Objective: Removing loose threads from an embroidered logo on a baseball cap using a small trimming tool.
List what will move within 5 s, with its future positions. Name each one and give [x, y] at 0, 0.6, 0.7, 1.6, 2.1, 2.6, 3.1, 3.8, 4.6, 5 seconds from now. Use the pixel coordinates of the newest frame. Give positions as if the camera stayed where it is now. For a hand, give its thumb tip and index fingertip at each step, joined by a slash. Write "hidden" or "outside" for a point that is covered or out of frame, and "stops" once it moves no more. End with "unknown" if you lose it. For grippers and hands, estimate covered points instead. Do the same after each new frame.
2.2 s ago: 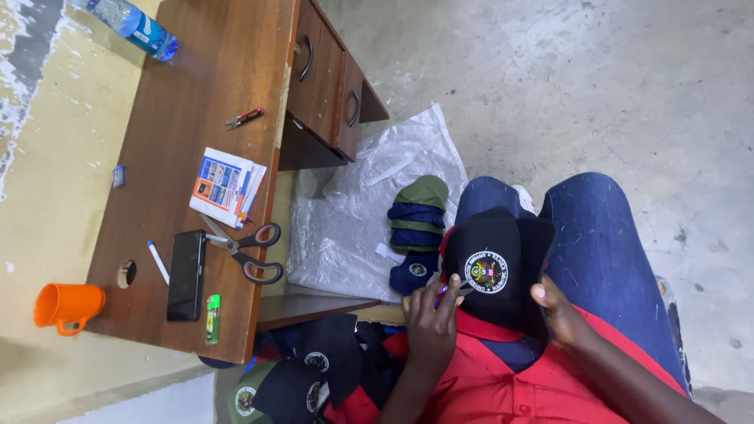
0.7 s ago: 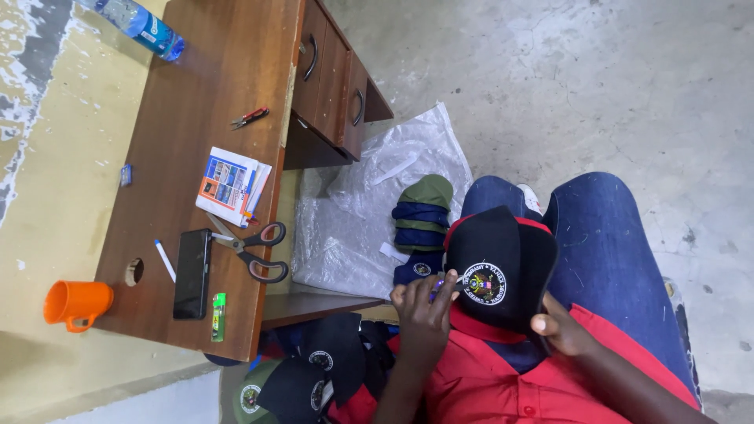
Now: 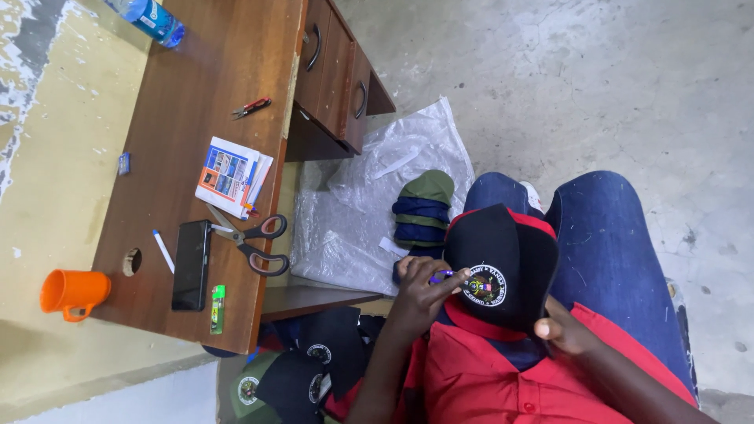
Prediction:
small purple thread snips: [443, 277] [441, 280] [441, 279] [442, 279] [449, 301] [463, 304] [459, 301] [467, 300] [462, 300] [457, 299]
left hand: [451, 284]/[466, 272] [446, 286]/[457, 270] [445, 285]/[457, 270] [441, 279]/[454, 271] [465, 304]/[457, 280] [473, 305]/[459, 281] [468, 305]/[462, 279] [471, 297]/[465, 279] [469, 302]/[460, 279] [463, 301]/[457, 277]

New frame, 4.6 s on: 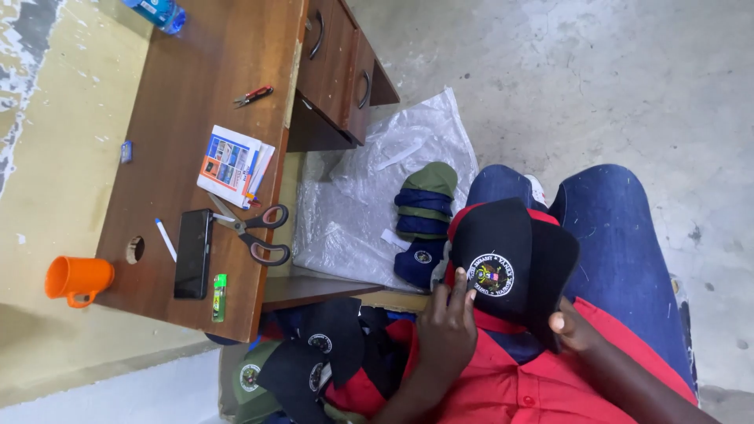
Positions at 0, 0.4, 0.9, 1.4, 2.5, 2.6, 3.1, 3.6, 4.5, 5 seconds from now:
black baseball cap with embroidered logo: [511, 261] [512, 262] [512, 262] [511, 262] [510, 257] [510, 257] [509, 256] [510, 255] [512, 252] [511, 246]
small purple thread snips: [464, 291] [458, 290] [467, 291] [466, 288] [482, 294] [485, 293] [483, 287] [483, 286] [479, 278] [478, 269]
left hand: [470, 293]/[462, 269] [465, 291]/[459, 268] [472, 293]/[463, 271] [467, 289]/[463, 271] [483, 302]/[475, 278] [485, 302]/[478, 278] [485, 295]/[479, 273] [485, 294]/[479, 274] [482, 285]/[473, 263] [480, 276]/[476, 256]
right hand: [549, 316]/[504, 268] [550, 319]/[509, 274] [547, 318]/[505, 267] [547, 316]/[510, 272] [552, 301]/[511, 252] [553, 300]/[511, 251] [552, 295]/[513, 261] [553, 299]/[517, 260] [560, 298]/[521, 260] [560, 299]/[524, 260]

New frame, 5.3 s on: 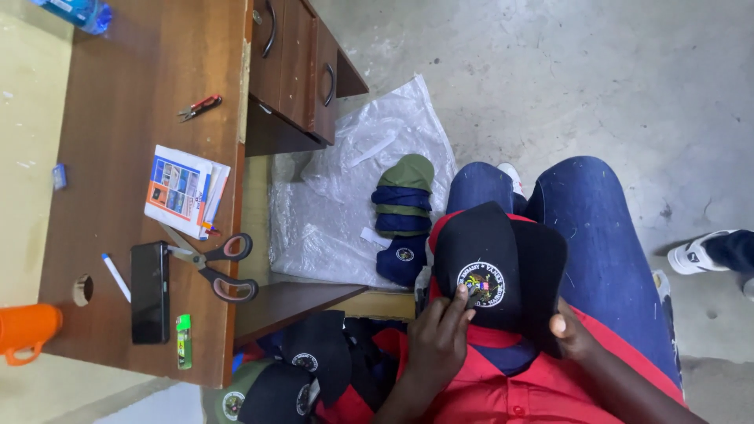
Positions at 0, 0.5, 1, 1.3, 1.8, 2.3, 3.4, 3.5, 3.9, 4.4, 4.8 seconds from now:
small purple thread snips: [468, 303] [474, 311] [475, 314] [478, 313] stops
left hand: [470, 309]/[464, 287] [477, 319]/[471, 294] [476, 323]/[474, 295] [481, 321]/[473, 294] [482, 321]/[474, 294] [483, 318]/[476, 294] [479, 317]/[477, 295] [480, 317]/[476, 294] [480, 316]/[474, 295] [483, 317]/[476, 296] [485, 323]/[478, 297]
right hand: [556, 320]/[510, 270] [554, 322]/[514, 259] [557, 324]/[511, 262] [559, 324]/[503, 267] [560, 314]/[511, 264] [560, 315]/[509, 263] [559, 305]/[515, 268] [557, 306]/[517, 267] [559, 308]/[515, 266] [563, 314]/[513, 265] [554, 329]/[512, 273]

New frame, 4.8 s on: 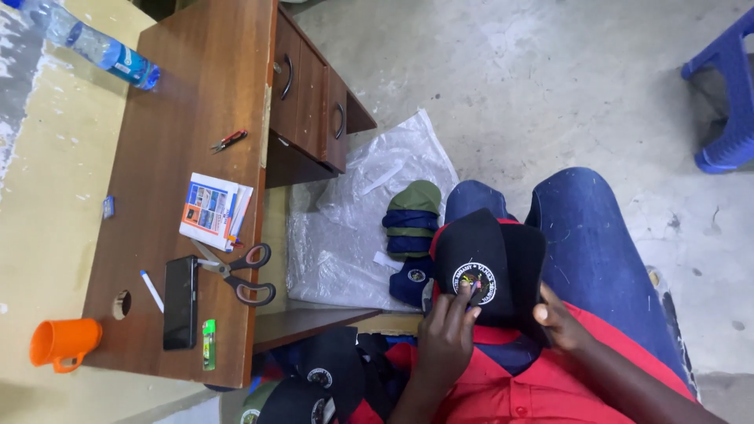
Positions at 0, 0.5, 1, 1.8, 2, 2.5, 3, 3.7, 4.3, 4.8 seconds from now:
small purple thread snips: [472, 299] [470, 299] [470, 298] [469, 294] [469, 292] [470, 293] [471, 296] [471, 292] [461, 283] hidden
left hand: [475, 308]/[468, 285] [471, 306]/[465, 282] [471, 306]/[469, 279] [468, 302]/[469, 283] [472, 302]/[463, 282] [472, 298]/[465, 280] [474, 303]/[463, 284] [477, 300]/[467, 287] [454, 286]/[452, 253] [467, 320]/[474, 289]
right hand: [536, 309]/[502, 268] [534, 313]/[496, 268] [535, 310]/[493, 267] [535, 310]/[496, 261] [535, 310]/[494, 265] [533, 316]/[495, 268] [533, 313]/[495, 267] [532, 312]/[498, 267] [529, 307]/[498, 263] [536, 291]/[500, 262]

